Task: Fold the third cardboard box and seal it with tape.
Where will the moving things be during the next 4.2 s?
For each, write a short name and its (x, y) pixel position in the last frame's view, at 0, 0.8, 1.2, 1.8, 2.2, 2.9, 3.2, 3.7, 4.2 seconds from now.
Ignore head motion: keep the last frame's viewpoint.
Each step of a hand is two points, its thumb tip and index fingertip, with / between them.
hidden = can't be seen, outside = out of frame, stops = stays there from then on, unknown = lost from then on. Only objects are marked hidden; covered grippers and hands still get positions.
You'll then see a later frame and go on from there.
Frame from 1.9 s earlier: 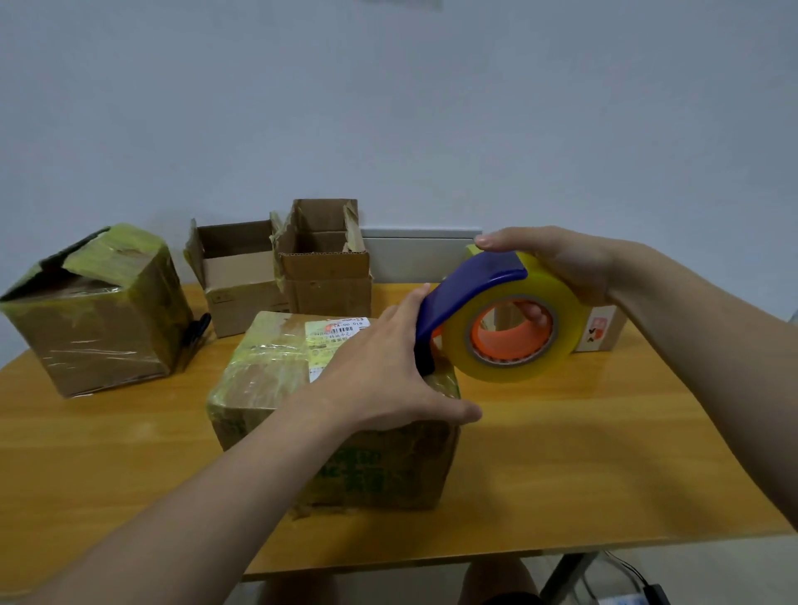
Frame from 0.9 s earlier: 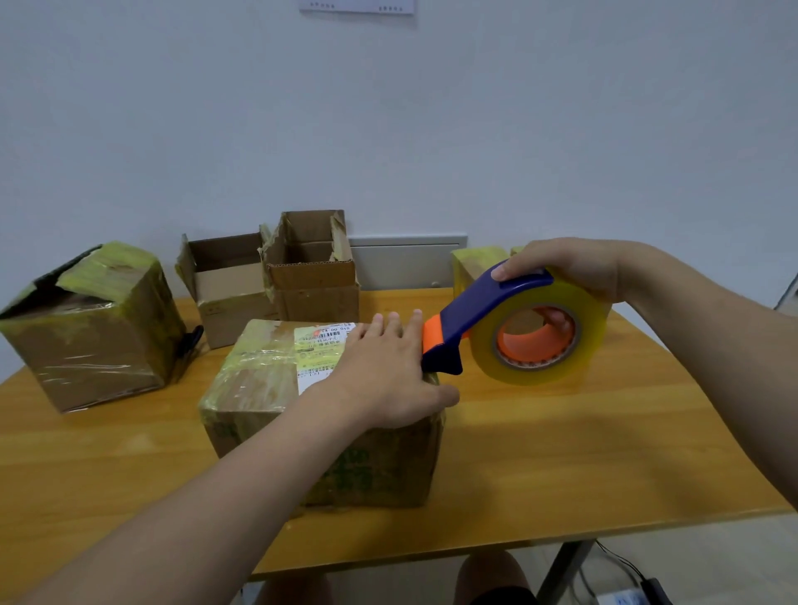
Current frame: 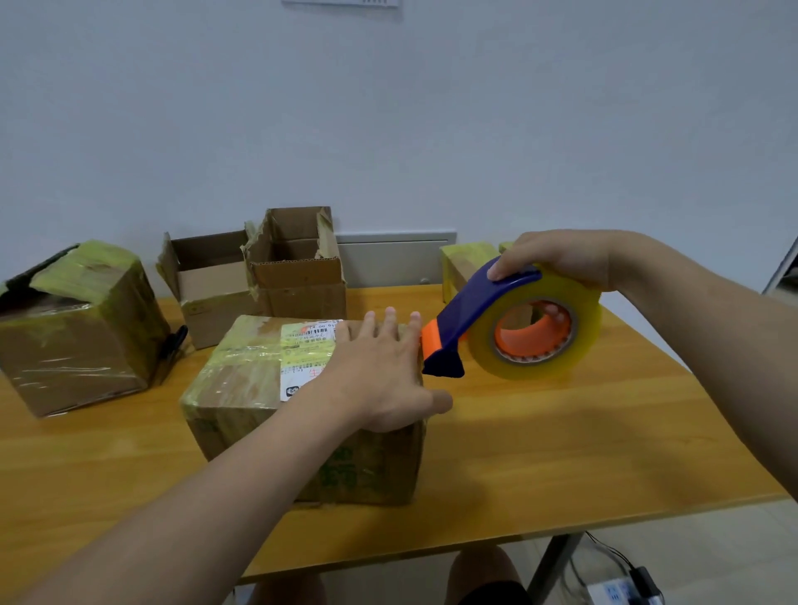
blue and orange tape dispenser with yellowish tape roll: (524, 321) (483, 298) (504, 309) (395, 247) (364, 271) (366, 272) (379, 273) (409, 263) (419, 245)
cardboard box with green print and white shipping label: (309, 407) (312, 407) (313, 407) (320, 410) (326, 411) (320, 416) (320, 413) (311, 415) (339, 408)
left hand: (448, 394)/(419, 309) (447, 393)/(414, 321) (430, 334)/(415, 313) (369, 319)/(337, 306) (328, 332)/(321, 308) (296, 330)/(281, 305) (300, 332)/(261, 313) (393, 357)/(354, 327) (457, 362)/(393, 343)
right hand: (485, 275)/(489, 297) (393, 280)/(436, 277) (425, 277)/(483, 277) (400, 186)/(393, 241) (380, 233)/(378, 246) (388, 241)/(382, 249) (402, 240)/(390, 251) (432, 232)/(413, 247) (438, 212)/(419, 250)

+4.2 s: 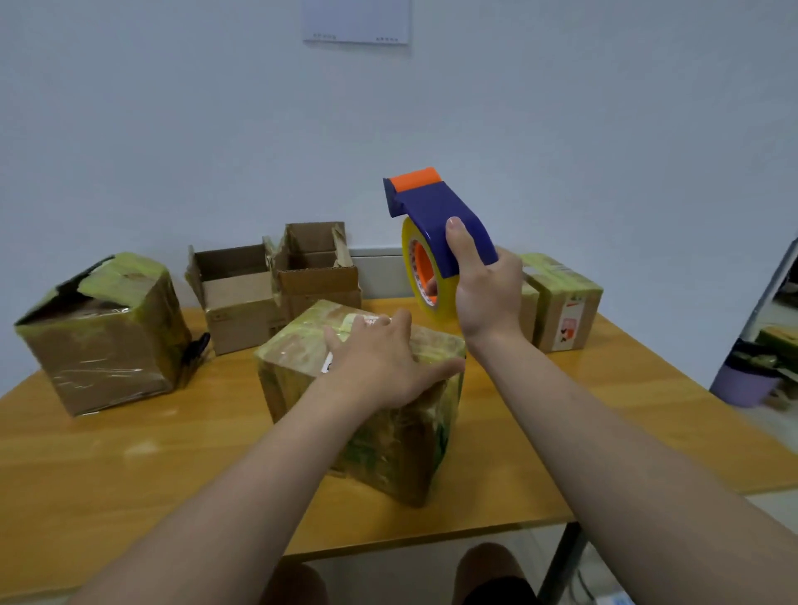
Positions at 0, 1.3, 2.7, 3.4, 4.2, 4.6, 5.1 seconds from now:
blue and orange tape dispenser with yellowish tape roll: (436, 250) (439, 272) (468, 304) (522, 331) (517, 337) (500, 340) (503, 339)
cardboard box with green print and white shipping label: (364, 397) (387, 374) (392, 388) stops
left hand: (470, 355)/(410, 341) (407, 370)/(411, 350) (363, 299)/(367, 300) (353, 355)/(345, 359) (353, 362)/(341, 368) (338, 369)/(331, 385) (421, 290)/(421, 274)
right hand: (453, 221)/(437, 254) (460, 240)/(443, 257) (491, 252)/(460, 283) (500, 274)/(492, 306) (488, 285)/(486, 319) (471, 291)/(472, 322) (473, 291)/(481, 322)

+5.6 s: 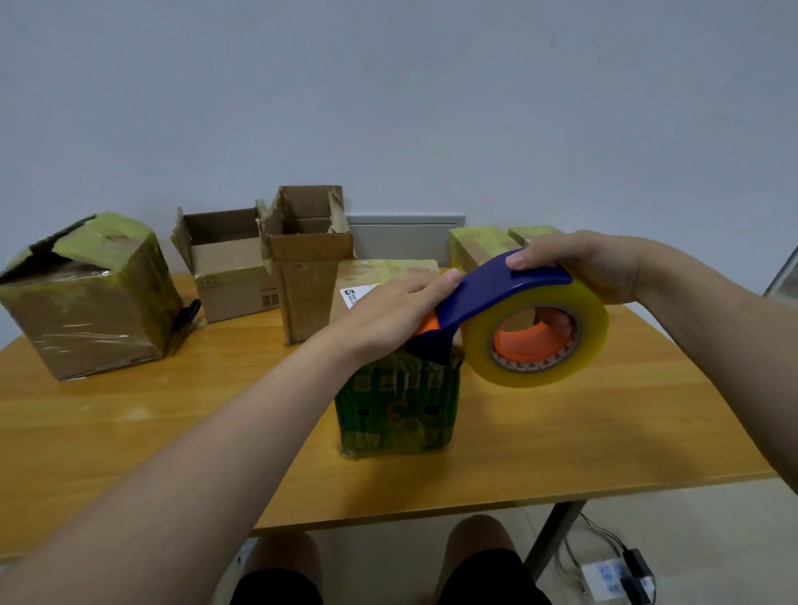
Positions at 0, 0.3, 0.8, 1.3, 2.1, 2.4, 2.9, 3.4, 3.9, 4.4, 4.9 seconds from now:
blue and orange tape dispenser with yellowish tape roll: (524, 319) (558, 328) (574, 317) (591, 323) (542, 291) (458, 241) (394, 233) (372, 231) (380, 237) (388, 239) (394, 241)
cardboard box with green print and white shipping label: (395, 359) (398, 360) (399, 359) (404, 359) (399, 360) (396, 357) (383, 352) (355, 352) (360, 358) (357, 355) (363, 357)
left hand: (454, 273)/(459, 294) (477, 297)/(470, 318) (476, 295)/(463, 327) (507, 317)/(458, 332) (466, 330)/(454, 317) (452, 325)/(439, 323) (417, 351)/(409, 332) (363, 343)/(359, 327) (329, 303)/(343, 318) (446, 337)/(398, 333) (444, 353)/(408, 324)
right hand: (506, 272)/(498, 296) (548, 280)/(533, 305) (561, 263)/(543, 293) (569, 283)/(548, 295) (482, 256)/(531, 264) (466, 186)/(466, 241) (411, 208)/(397, 224) (381, 203)/(367, 229) (398, 218)/(377, 224) (412, 223)/(394, 224) (418, 221)/(398, 223)

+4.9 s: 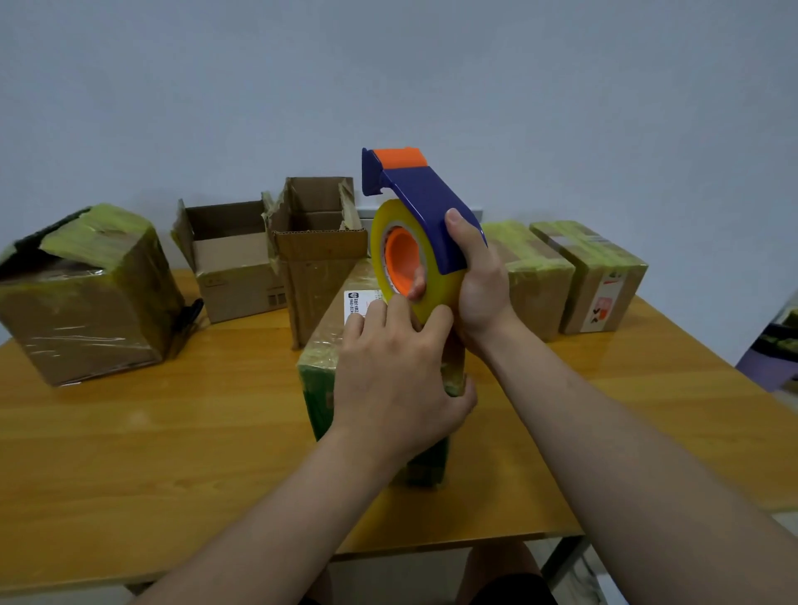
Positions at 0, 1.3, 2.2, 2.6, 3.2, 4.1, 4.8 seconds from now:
blue and orange tape dispenser with yellowish tape roll: (418, 241) (410, 236) (416, 234) (467, 235) (482, 241) (463, 260) (503, 283)
cardboard box with green print and white shipping label: (384, 374) (380, 372) (375, 372) (398, 381) (389, 383) (439, 381) (430, 382)
left hand: (473, 368)/(433, 335) (324, 295)/(350, 304) (458, 379)/(428, 362) (385, 398)/(398, 353) (527, 424)/(471, 347) (420, 390)/(402, 337) (362, 236)/(395, 256)
right hand: (447, 218)/(421, 219) (435, 219)/(414, 216) (445, 220)/(421, 229) (494, 184)/(476, 217) (500, 189)/(477, 224) (490, 187)/(462, 229) (552, 220)/(491, 252)

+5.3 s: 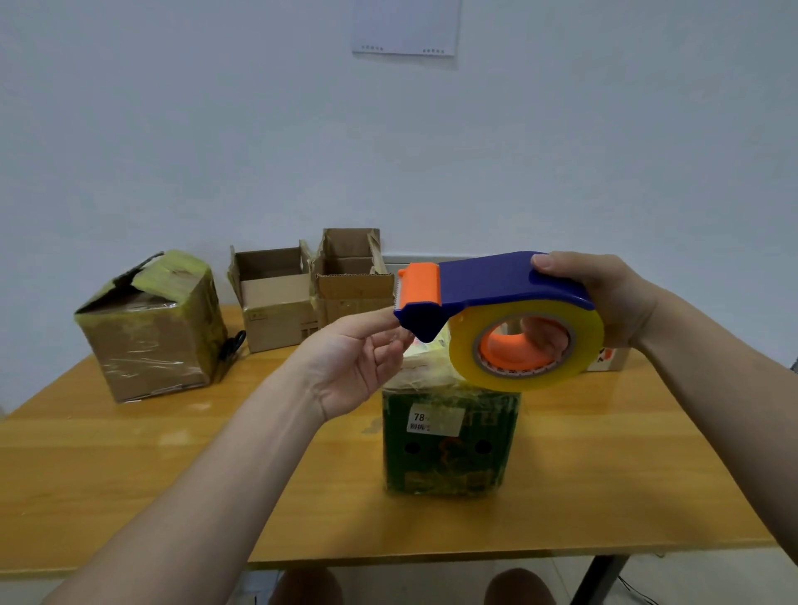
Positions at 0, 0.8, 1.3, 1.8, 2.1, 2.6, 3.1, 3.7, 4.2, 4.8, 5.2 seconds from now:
blue and orange tape dispenser with yellowish tape roll: (514, 322) (561, 329) (542, 341) (531, 345) (524, 347) (526, 345) (549, 346) (613, 360) (639, 365) (659, 371) (665, 372)
left hand: (409, 321)/(424, 314) (404, 359)/(408, 361) (395, 362)/(398, 364) (394, 372)/(395, 375) (401, 374)/(393, 365) (427, 275)/(441, 270) (492, 299)/(502, 339) (525, 353)/(517, 357) (583, 331)/(531, 362) (576, 365)/(548, 378) (574, 373)/(551, 360)
right hand: (548, 275)/(499, 294) (513, 278)/(539, 315) (487, 291)/(502, 326) (478, 291)/(495, 335) (472, 297)/(488, 334) (475, 298)/(502, 336) (516, 295)/(535, 335) (591, 321)/(579, 352) (590, 322)/(601, 349) (639, 340)/(607, 351) (624, 336)/(623, 360)

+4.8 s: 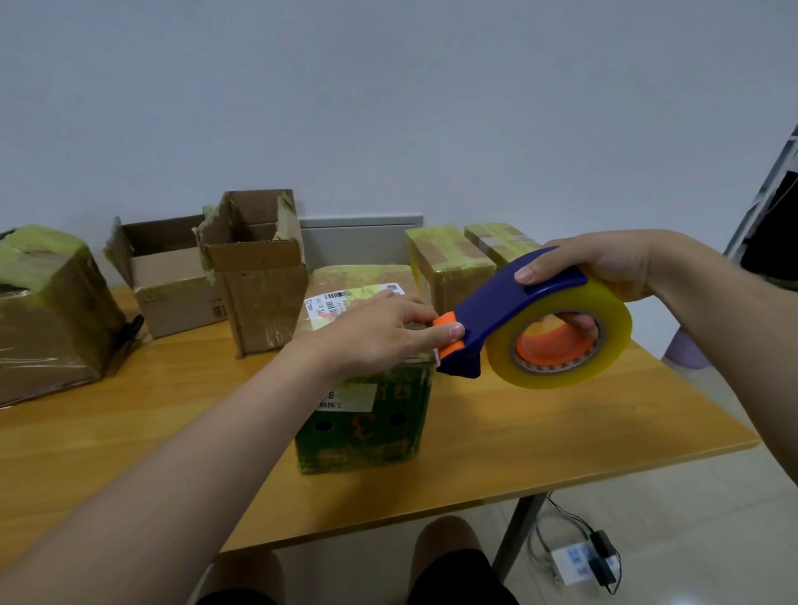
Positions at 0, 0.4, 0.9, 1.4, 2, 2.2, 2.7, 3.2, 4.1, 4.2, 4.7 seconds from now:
blue and orange tape dispenser with yellowish tape roll: (546, 322) (553, 323) (515, 356) (473, 245) (379, 238) (383, 239) (375, 242) (384, 243) (385, 242) (387, 241) (392, 243)
left hand: (467, 324)/(452, 338) (468, 332)/(455, 319) (460, 360)/(453, 303) (456, 357)/(422, 328) (402, 367)/(399, 349) (383, 374)/(395, 347) (335, 352)/(332, 327) (277, 347)/(314, 333) (311, 335)/(340, 336) (329, 334)/(348, 327) (384, 374)/(391, 336)
right hand: (523, 292)/(504, 305) (511, 289)/(518, 314) (451, 335)/(484, 351) (447, 191)/(464, 231) (380, 214)/(381, 230) (385, 217)/(382, 233) (371, 226)/(370, 242) (386, 220)/(380, 241) (392, 221)/(380, 240) (393, 221)/(381, 241) (407, 219)/(392, 233)

